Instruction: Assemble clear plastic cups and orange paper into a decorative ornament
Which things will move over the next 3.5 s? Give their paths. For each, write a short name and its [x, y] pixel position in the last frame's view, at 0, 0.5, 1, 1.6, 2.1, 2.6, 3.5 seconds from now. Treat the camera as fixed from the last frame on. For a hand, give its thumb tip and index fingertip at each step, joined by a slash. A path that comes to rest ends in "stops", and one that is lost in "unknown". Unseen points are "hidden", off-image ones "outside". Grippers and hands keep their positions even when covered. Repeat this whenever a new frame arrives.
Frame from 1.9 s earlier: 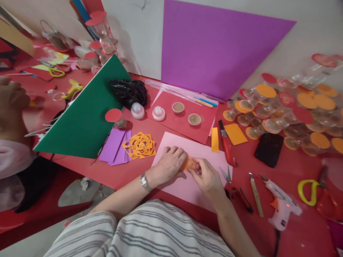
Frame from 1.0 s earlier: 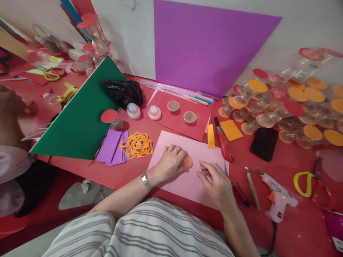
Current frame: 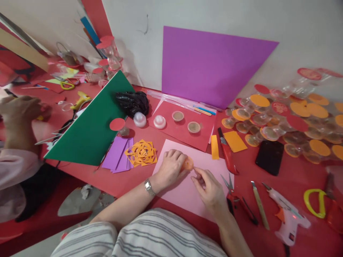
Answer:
left hand: [189, 169]/[187, 161] [188, 172]/[186, 162] [188, 171]/[188, 157] [188, 174]/[189, 156] [188, 174]/[188, 154] [159, 127]/[158, 114] [157, 121]/[160, 113]
right hand: [194, 177]/[191, 171] [194, 177]/[191, 173] [192, 172]/[190, 165] [191, 169]/[189, 165] [189, 169]/[187, 165] [191, 170]/[191, 161] [193, 170]/[190, 165]

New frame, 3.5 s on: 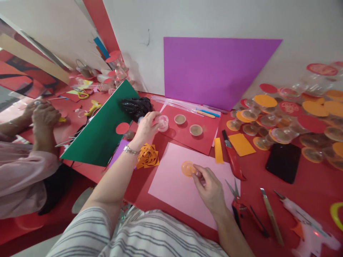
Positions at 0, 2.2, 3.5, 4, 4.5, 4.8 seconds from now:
clear plastic dome cup: [162, 124] [178, 144] stops
pink hot glue gun: [310, 228] outside hidden [218, 180] stops
left hand: [159, 124]/[161, 117] [185, 152]/[184, 134] [173, 136]/[186, 138] stops
right hand: [195, 174]/[192, 168] [296, 218]/[286, 199] unknown

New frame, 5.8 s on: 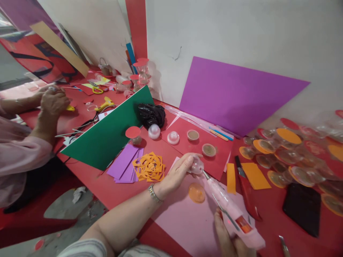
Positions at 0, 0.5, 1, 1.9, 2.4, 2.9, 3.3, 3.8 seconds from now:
right hand: [216, 222]/[210, 217] [216, 219]/[214, 208] [217, 221]/[214, 213] stops

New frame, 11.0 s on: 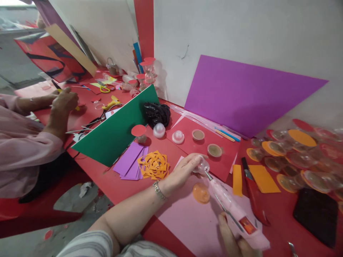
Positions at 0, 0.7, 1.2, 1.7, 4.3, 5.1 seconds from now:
clear plastic dome cup: [202, 166] [202, 166] [201, 167] [203, 168] [208, 169] [214, 178]
pink hot glue gun: [238, 213] [241, 213] [238, 213] [240, 215] outside outside
left hand: [201, 156]/[207, 160] [200, 153]/[207, 160] [200, 154]/[206, 159] [203, 158]/[208, 162] [215, 169]/[210, 158] [221, 193]/[216, 161]
right hand: [221, 221]/[217, 213] [223, 223]/[218, 218] [224, 219]/[220, 210] [227, 223]/[217, 217] outside unknown

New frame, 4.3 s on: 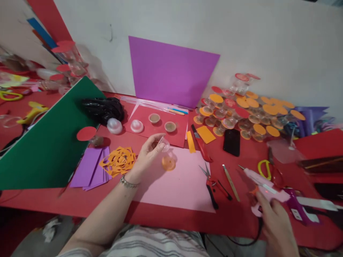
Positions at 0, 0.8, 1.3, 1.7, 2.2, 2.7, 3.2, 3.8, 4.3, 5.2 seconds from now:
clear plastic dome cup: [163, 145] [170, 150] [172, 164] stops
pink hot glue gun: [266, 191] [252, 185] stops
left hand: [165, 143]/[164, 136] [176, 158]/[168, 136] [178, 170]/[169, 147] [178, 169]/[171, 149] [179, 168]/[170, 148] [178, 167]/[174, 154] [179, 169]/[173, 155] [180, 170]/[174, 156] [176, 172]/[170, 149] [173, 171]/[170, 152]

